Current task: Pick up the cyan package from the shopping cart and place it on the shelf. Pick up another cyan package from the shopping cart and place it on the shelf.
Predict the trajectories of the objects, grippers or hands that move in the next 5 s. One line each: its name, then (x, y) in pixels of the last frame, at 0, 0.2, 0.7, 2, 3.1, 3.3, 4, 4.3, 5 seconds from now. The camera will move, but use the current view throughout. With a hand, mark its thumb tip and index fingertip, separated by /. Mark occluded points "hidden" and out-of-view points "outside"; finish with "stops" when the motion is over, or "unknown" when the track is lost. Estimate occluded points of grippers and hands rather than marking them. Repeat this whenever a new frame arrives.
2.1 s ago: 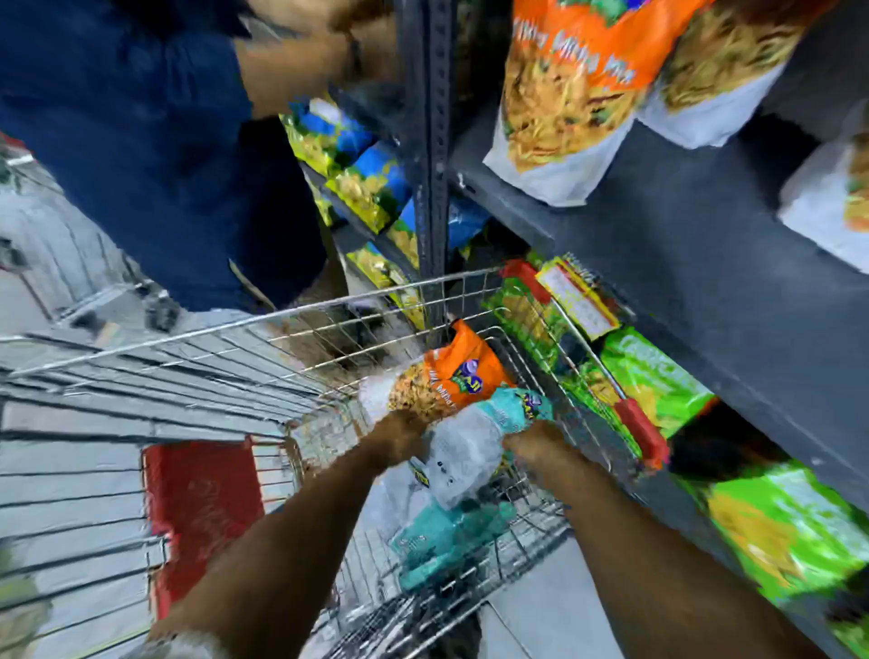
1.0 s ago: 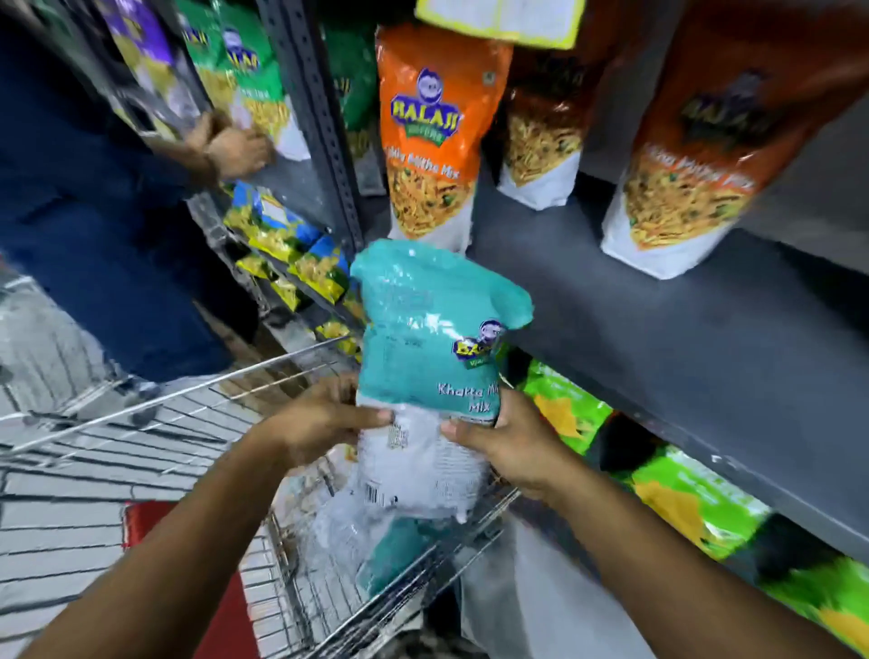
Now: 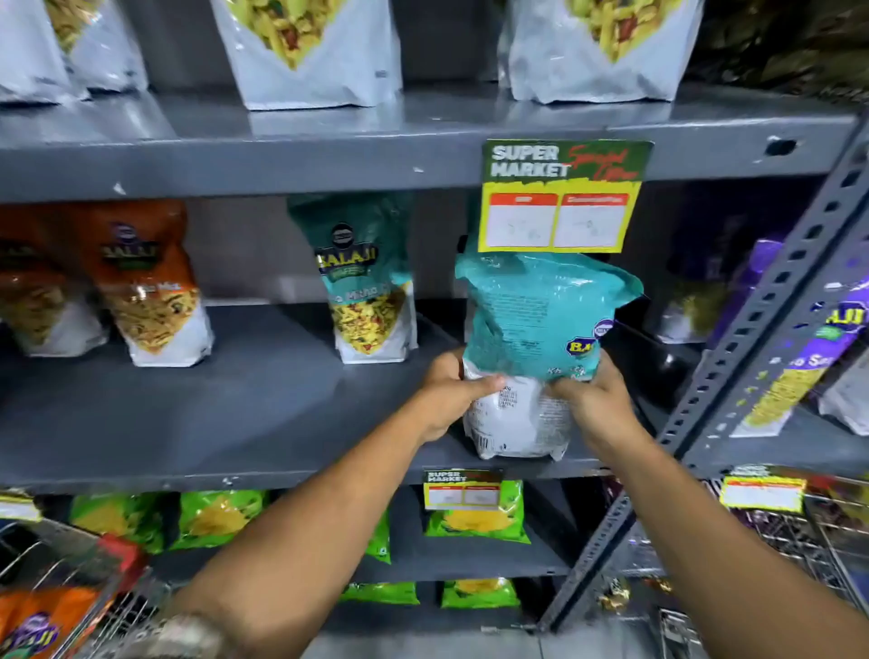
cyan Balaji snack package: outside outside outside outside outside outside outside outside (269, 369)
left hand: (499, 389)/(501, 362) (505, 387)/(507, 360) (513, 381)/(510, 357) (527, 441)/(487, 383) outside outside outside outside (249, 374)/(256, 363)
right hand: (543, 392)/(548, 352) (551, 392)/(559, 350) (559, 381)/(582, 334) (587, 428)/(584, 405) outside outside outside outside (320, 359)/(300, 354)

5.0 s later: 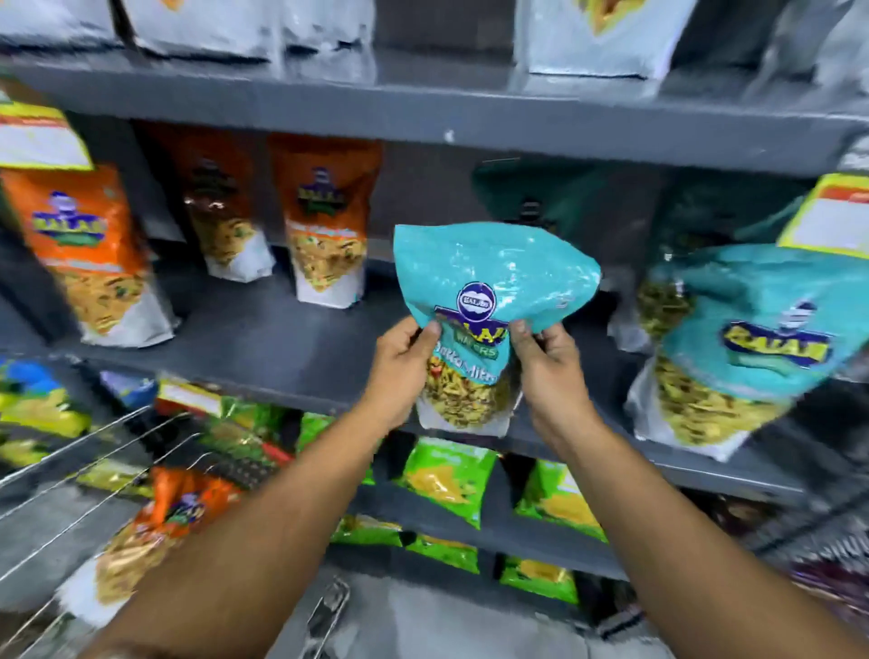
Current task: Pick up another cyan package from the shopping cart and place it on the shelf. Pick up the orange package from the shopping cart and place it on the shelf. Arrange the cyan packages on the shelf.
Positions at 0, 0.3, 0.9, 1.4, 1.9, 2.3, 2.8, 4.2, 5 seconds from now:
cyan Balaji snack package: (479, 326) (542, 315) (522, 314) stops
orange Balaji snack package: (149, 537) (149, 537) (149, 537) (149, 537) (167, 525) (154, 522) (154, 393) (274, 279) (312, 295)
left hand: (443, 327)/(459, 317) (503, 316)/(521, 308) (285, 389)/(290, 372) outside (117, 552)/(92, 566) (80, 571)/(70, 597) (85, 455)/(92, 465) (246, 352)/(231, 300) (275, 373)/(263, 323)
right hand: (518, 325)/(508, 317) (580, 308)/(573, 305) (423, 450)/(441, 414) (154, 500)/(151, 497) (171, 537)/(173, 545) (151, 538)/(155, 536) (123, 410)/(142, 417) (286, 207)/(279, 204) (212, 193)/(243, 195)

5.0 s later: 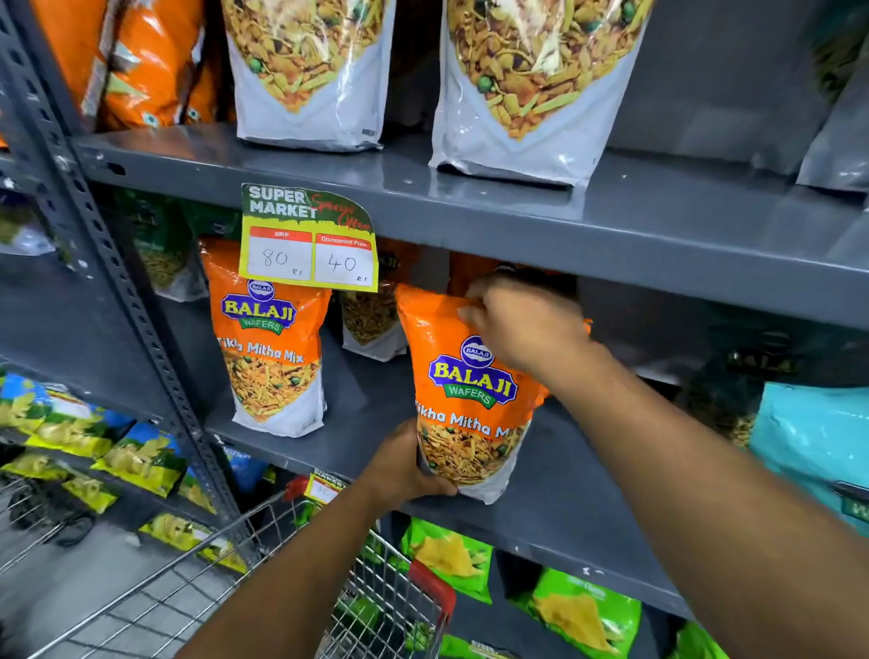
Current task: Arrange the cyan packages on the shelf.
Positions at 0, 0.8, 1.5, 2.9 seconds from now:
cyan Balaji snack package: (823, 459) outside outside (746, 459)
orange Balaji snack package: (472, 391) (411, 385) stops
left hand: (458, 495)/(448, 435) (767, 600)/(747, 506) (756, 591)/(717, 502) outside
right hand: (457, 307)/(476, 306) (813, 394)/(800, 389) outside outside

